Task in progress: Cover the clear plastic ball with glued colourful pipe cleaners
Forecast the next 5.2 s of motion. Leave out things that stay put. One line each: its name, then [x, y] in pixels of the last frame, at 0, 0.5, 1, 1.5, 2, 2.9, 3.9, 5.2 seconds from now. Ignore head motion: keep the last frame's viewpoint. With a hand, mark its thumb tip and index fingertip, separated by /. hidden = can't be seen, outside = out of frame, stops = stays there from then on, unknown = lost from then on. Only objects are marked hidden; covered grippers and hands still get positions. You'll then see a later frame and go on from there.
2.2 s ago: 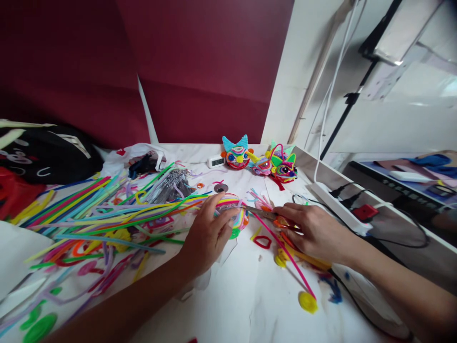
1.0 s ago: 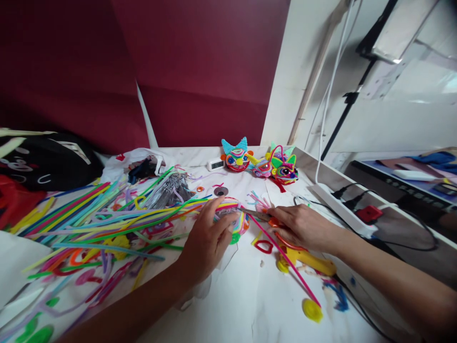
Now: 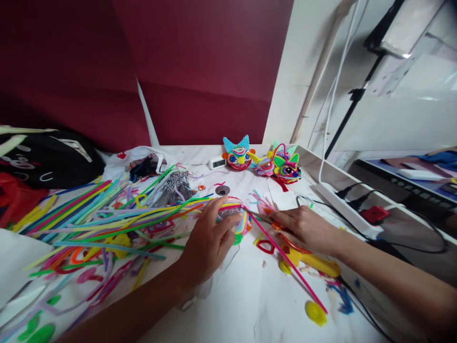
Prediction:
orange-handled scissors: [271, 221] [275, 219] [277, 217] hidden hidden hidden hidden [291, 222]
long hot pink pipe cleaner: [289, 259] [289, 259] [289, 259] [289, 257] [293, 268] [317, 273] [319, 267] [286, 256]
left hand: [230, 227]/[241, 218] [229, 227]/[242, 218] [230, 227]/[242, 217] [230, 227]/[242, 217] [230, 227]/[242, 217] [230, 226]/[238, 208] [230, 225]/[244, 215] [230, 228]/[247, 214]
right hand: [272, 230]/[268, 224] [271, 226]/[272, 226] [280, 226]/[274, 215] [258, 212]/[252, 211] [251, 216]/[240, 213] [251, 213]/[240, 213] [249, 211]/[240, 211] [313, 241]/[297, 239]

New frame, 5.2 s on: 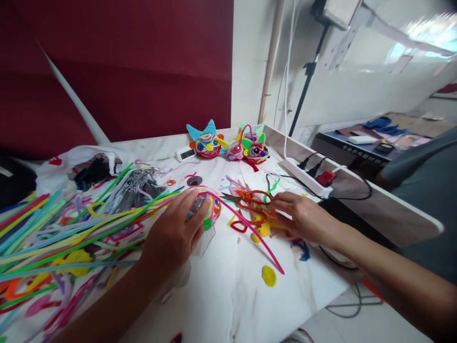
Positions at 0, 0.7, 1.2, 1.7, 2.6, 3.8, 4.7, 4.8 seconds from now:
yellow hot glue gun: [275, 223] [270, 221] [286, 210] [286, 184] [243, 188] [240, 192] [241, 195] [241, 196]
left hand: [199, 219]/[213, 202] [199, 218]/[211, 204] [199, 218]/[209, 204] [199, 219]/[210, 204] [202, 221]/[212, 207] [203, 222]/[214, 211] [204, 221]/[206, 216] [203, 221]/[205, 215]
right hand: [277, 213]/[265, 214] [275, 230]/[259, 214] [303, 217]/[288, 214] [289, 201]/[291, 207] [247, 208]/[260, 209] [245, 209]/[254, 214] [249, 213]/[256, 218] [249, 212]/[256, 217]

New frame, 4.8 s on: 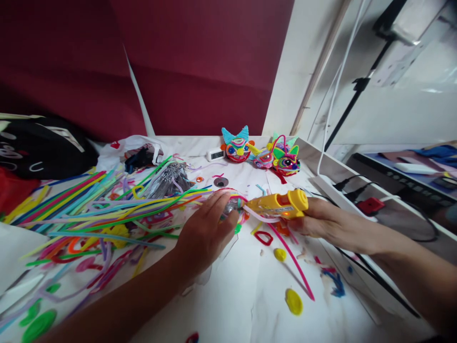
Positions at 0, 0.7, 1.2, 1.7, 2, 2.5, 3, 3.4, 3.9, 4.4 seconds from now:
yellow hot glue gun: [280, 205] [279, 210] [278, 202] [279, 206] [280, 208] [277, 199] [276, 200] [278, 206] [314, 221] [318, 229]
right hand: [288, 224]/[293, 230] [286, 224]/[283, 233] [285, 220]/[292, 228] [285, 223]/[289, 232] [286, 224]/[285, 231] [282, 217]/[290, 227] [283, 216]/[286, 226] [285, 222]/[283, 228] [316, 241]/[296, 219] [330, 241]/[321, 225]

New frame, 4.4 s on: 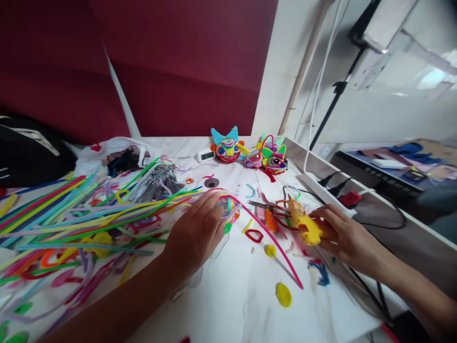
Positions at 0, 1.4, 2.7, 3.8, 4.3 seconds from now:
yellow hot glue gun: [306, 225] [292, 234] stops
long hot pink pipe cleaner: [273, 238] [275, 241] [277, 244] [277, 247] [276, 249]
left hand: [222, 220]/[224, 211] [223, 221]/[228, 218] [223, 225]/[232, 218] [220, 224]/[232, 211] [220, 223]/[231, 209]
right hand: [317, 235]/[308, 221] [232, 203]/[232, 206] [235, 201]/[231, 201] [239, 203]/[233, 206] [236, 202]/[233, 205]

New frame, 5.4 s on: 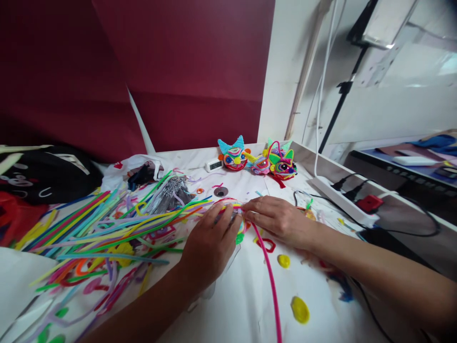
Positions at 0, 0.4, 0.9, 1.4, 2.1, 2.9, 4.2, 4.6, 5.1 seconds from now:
long hot pink pipe cleaner: [270, 270] [309, 260] [251, 161] [212, 161] [198, 160] [187, 168] [254, 240] [245, 272] [191, 178]
right hand: [253, 224]/[242, 220] [251, 216]/[241, 219] [237, 207]/[245, 215] [241, 204]/[246, 215] [243, 205]/[250, 216] [238, 201]/[242, 210] [245, 206]/[243, 207] [248, 210]/[243, 212] [246, 208]/[245, 212]

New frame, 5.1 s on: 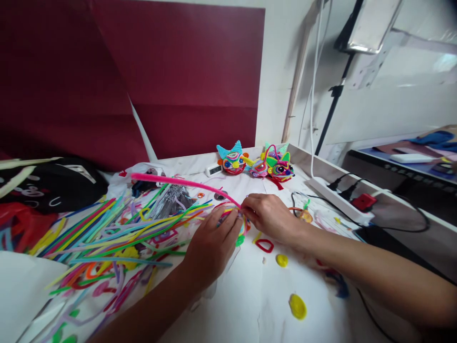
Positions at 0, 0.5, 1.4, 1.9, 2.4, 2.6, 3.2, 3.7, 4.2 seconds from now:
long hot pink pipe cleaner: [191, 184] [182, 186] [240, 268] [169, 248] [197, 257] [208, 259] [207, 263] [241, 266] [229, 265]
right hand: [244, 210]/[243, 214] [244, 208]/[244, 214] [251, 221]/[247, 229] [247, 217]/[245, 222] [243, 213]/[242, 214] [240, 214]/[242, 214] [240, 211]/[239, 215] [248, 212]/[248, 213] [248, 215]/[244, 217]

